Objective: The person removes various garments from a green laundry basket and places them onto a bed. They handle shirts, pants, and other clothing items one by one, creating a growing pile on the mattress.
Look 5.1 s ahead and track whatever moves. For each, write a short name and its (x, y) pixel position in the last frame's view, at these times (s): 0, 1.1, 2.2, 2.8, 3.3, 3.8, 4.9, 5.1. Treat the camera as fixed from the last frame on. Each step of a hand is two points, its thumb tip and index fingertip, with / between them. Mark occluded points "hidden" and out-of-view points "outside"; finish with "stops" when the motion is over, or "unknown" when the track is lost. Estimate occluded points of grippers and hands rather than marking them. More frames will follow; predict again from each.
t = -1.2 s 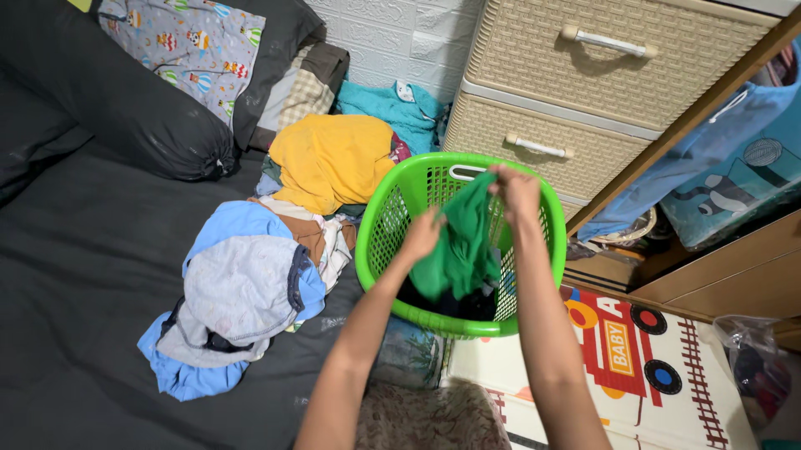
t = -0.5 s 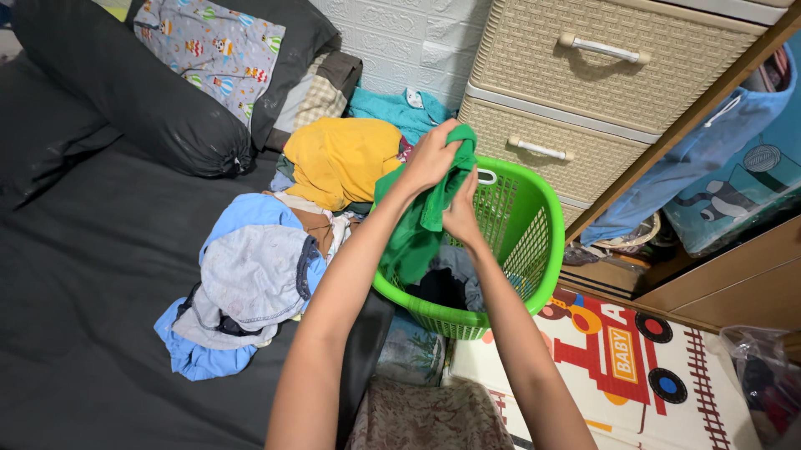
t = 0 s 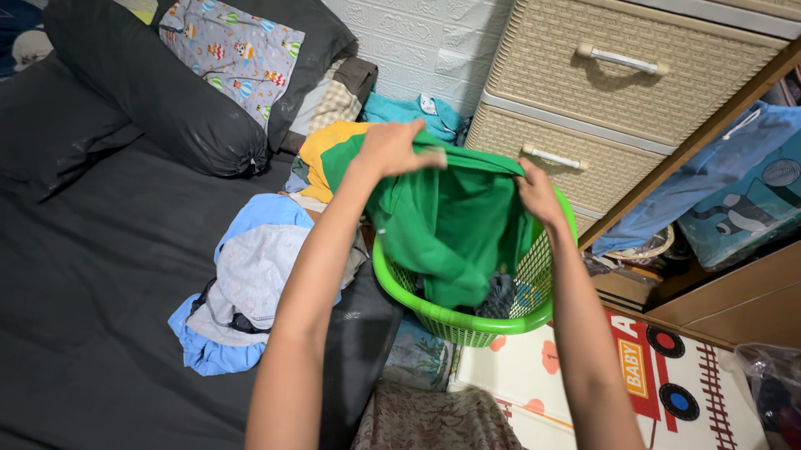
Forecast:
green shirt: (444, 225) (345, 79) (349, 148) stops
black garment: (450, 295) (450, 295) (450, 295) (451, 276) (478, 190) (467, 145) (379, 53) (354, 87)
left hand: (433, 159)/(416, 135) (312, 91)/(292, 63) (450, 229)/(449, 219) (453, 238)/(456, 228) (470, 237)/(460, 210) (453, 90)/(427, 72) (331, 37)/(289, 14) (330, 111)/(283, 69)
right hand: (511, 175)/(505, 167) (407, 111)/(397, 88) (454, 273)/(450, 262) (456, 257)/(464, 258) (508, 137)/(508, 137) (491, 185)/(511, 138) (419, 44)/(419, 14) (384, 106)/(394, 70)

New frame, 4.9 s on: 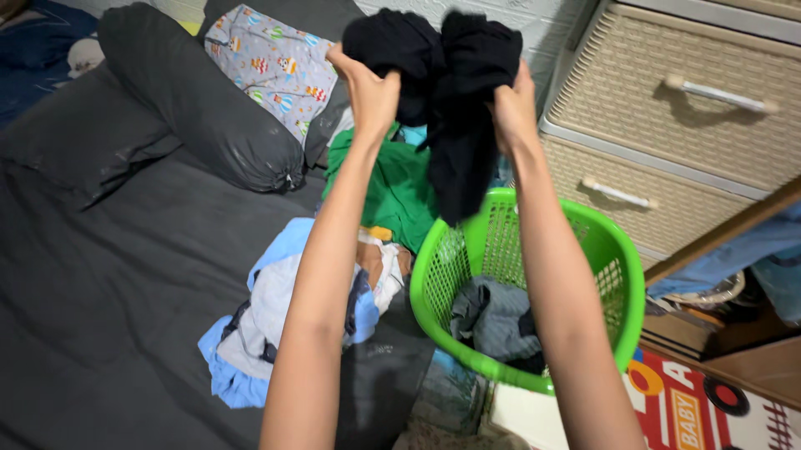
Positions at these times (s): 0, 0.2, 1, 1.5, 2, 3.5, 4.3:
black garment: (444, 87) (405, 112) (429, 136) stops
gray garment: (494, 319) (494, 319) (494, 319) (497, 296) (535, 242) (393, 150) (395, 166)
left hand: (393, 69)/(350, 44) (379, 140)/(333, 95) (496, 255)/(497, 235) (492, 274)/(491, 257) (507, 246)/(507, 223) (360, 163)/(353, 130) (481, 233)/(483, 215)
right hand: (491, 79)/(493, 47) (438, 137)/(451, 100) (501, 271)/(497, 266) (493, 282)/(498, 287) (540, 195)/(556, 192) (432, 161)/(419, 142) (496, 239)/(498, 232)

